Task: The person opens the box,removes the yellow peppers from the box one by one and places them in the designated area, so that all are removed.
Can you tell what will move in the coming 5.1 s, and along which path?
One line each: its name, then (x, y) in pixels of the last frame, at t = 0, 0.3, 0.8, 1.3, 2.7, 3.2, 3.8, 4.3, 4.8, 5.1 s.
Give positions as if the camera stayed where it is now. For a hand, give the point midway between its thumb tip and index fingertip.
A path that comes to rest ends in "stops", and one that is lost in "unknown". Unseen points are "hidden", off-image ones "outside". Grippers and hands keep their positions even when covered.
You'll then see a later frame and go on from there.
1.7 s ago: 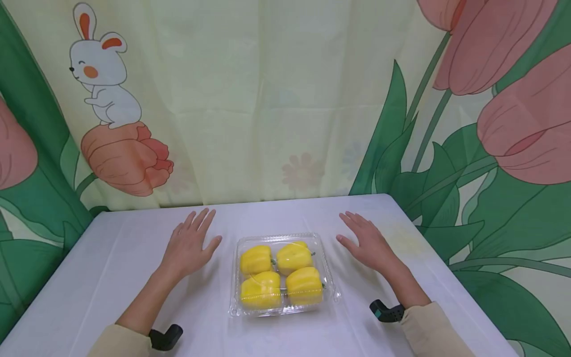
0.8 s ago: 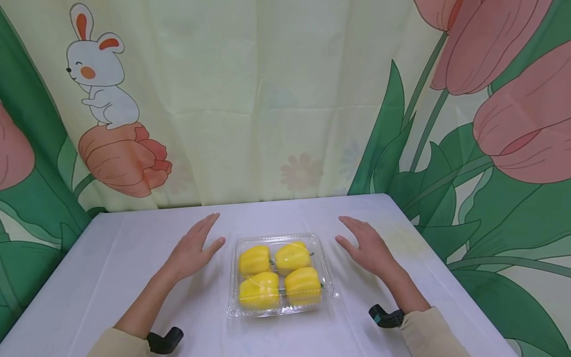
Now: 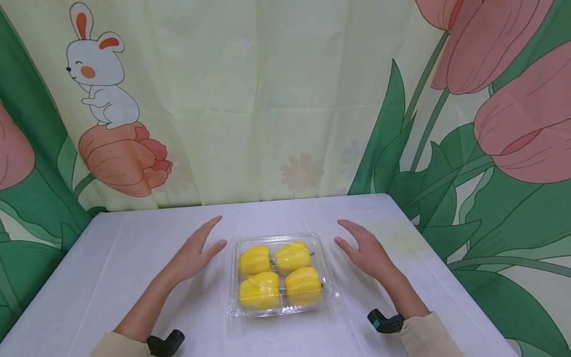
right hand: (340, 232) (339, 232) (338, 234) (336, 235) (336, 242) (335, 244) (334, 249) (333, 251) (332, 254) unknown

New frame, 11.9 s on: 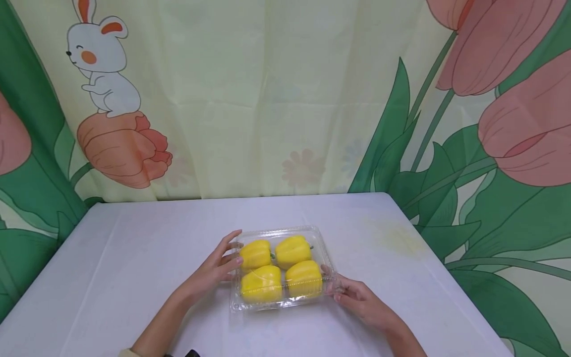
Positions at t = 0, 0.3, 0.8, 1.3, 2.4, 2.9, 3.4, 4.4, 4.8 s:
left hand: (245, 245) (245, 245) (244, 244) (242, 243) (237, 257) (237, 260) (240, 270) (239, 284) (238, 288)
right hand: (334, 298) (335, 298) (335, 284) (337, 274) (325, 266) unknown

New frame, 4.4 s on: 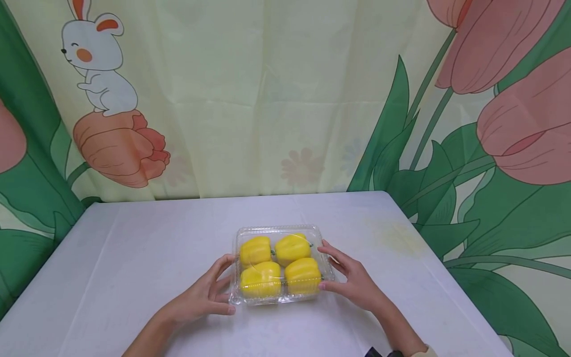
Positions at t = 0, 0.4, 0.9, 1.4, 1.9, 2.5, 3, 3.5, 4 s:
left hand: (238, 284) (237, 288) (235, 290) (236, 289) (237, 294) (239, 295) (238, 299) (239, 307) (239, 307)

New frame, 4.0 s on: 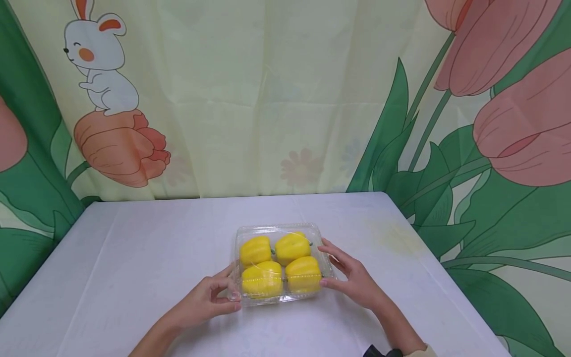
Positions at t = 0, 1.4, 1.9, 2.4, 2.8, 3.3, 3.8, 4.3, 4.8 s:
left hand: (240, 306) (242, 269) (242, 268) (240, 261) (239, 256) (238, 252) unknown

